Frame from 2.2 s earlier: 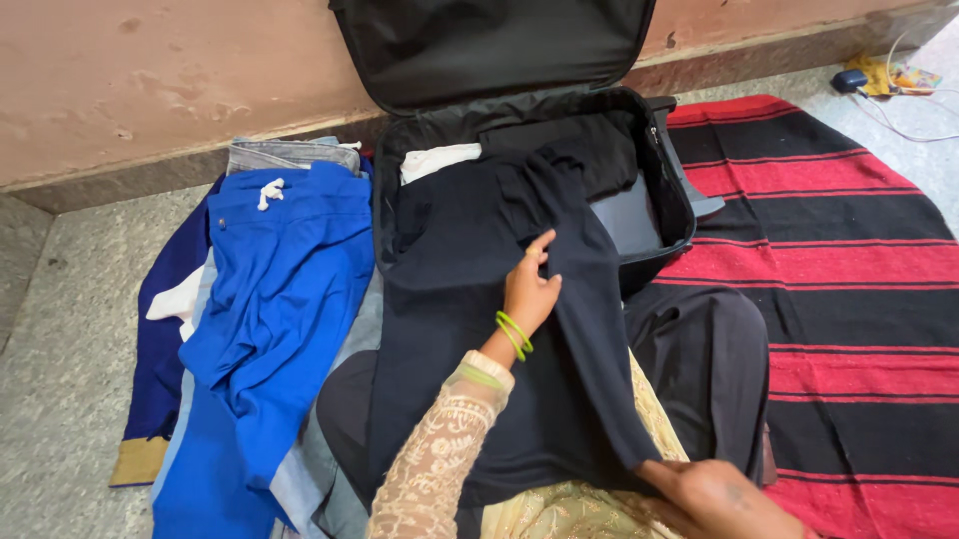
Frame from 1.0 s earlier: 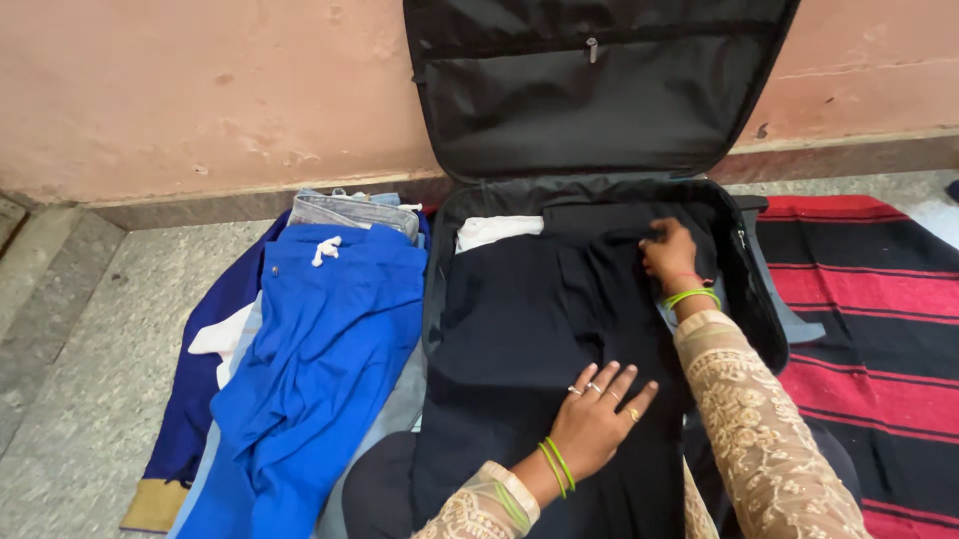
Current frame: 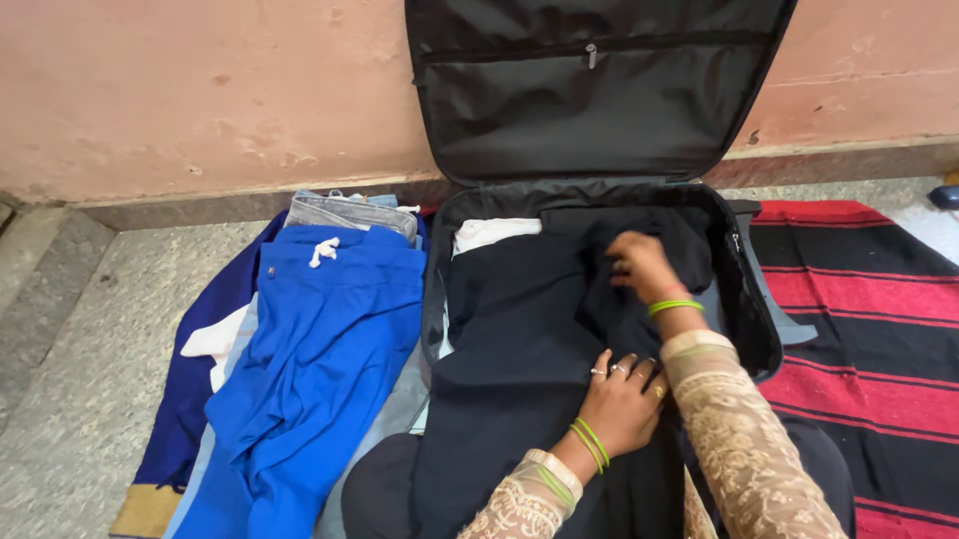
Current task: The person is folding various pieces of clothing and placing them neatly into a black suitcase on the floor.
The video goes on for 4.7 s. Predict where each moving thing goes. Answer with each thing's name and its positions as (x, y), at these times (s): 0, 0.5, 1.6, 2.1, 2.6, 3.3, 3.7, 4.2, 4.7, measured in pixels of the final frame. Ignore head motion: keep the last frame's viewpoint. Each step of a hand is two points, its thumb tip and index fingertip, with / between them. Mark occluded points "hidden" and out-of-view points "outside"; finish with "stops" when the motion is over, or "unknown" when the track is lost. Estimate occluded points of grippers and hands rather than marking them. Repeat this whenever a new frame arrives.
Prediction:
black T-shirt: (551, 374) (552, 377) (542, 380) (547, 379) (579, 397) (593, 387) (588, 386) (585, 382) (601, 415)
left hand: (658, 406)/(665, 373) (660, 411)/(673, 367) (496, 282)/(483, 263) (475, 407)/(463, 387) (463, 531)/(459, 506) outside outside outside outside
right hand: (614, 253)/(614, 256) (650, 265)/(649, 238) (495, 241)/(499, 224) (558, 210)/(562, 204) (628, 251)/(639, 248) (663, 254)/(671, 254) (613, 258)/(626, 244) (600, 256)/(591, 252) outside

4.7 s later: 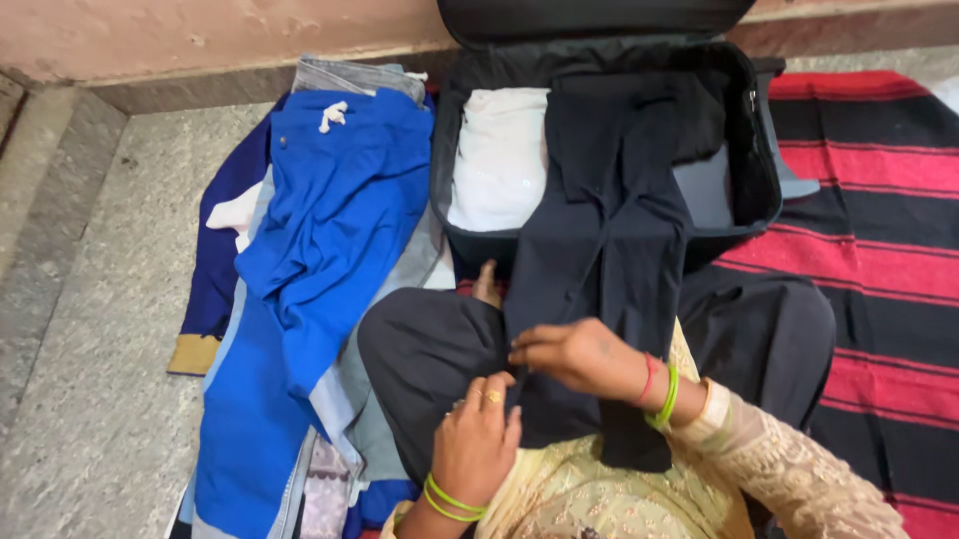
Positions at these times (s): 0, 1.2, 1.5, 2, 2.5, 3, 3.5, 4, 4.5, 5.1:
black T-shirt: (602, 252) (621, 276) (620, 277) (625, 283) (620, 281) (627, 287) (618, 283) (602, 266) (617, 270) (615, 275)
left hand: (514, 413)/(507, 384) (498, 443)/(513, 414) (519, 452)/(533, 430) (563, 466)/(554, 453) (558, 502)/(564, 469) (555, 500)/(565, 493) (583, 338)/(583, 333) (599, 347)/(603, 303) (612, 382)/(618, 338) (580, 437)/(597, 430)
right hand: (538, 375)/(516, 361) (752, 425)/(755, 398) (700, 473)/(686, 432) (713, 479)/(712, 453) (687, 507)/(679, 457) (741, 505)/(728, 488) (695, 317)/(698, 308) (593, 195)/(604, 189) (627, 255)/(623, 248) (649, 460)/(630, 444)

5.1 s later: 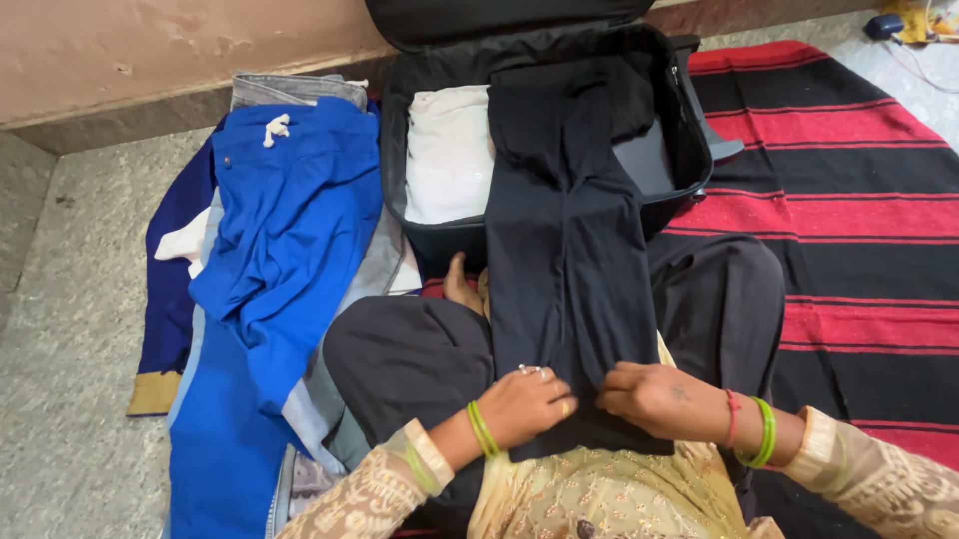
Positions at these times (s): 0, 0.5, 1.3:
black T-shirt: (566, 252) (565, 246) (560, 200)
left hand: (557, 414)/(572, 404) (526, 441)/(550, 429) (512, 279)/(523, 273)
right hand: (623, 423)/(604, 411) (678, 435)/(627, 423) (650, 260)/(617, 265)

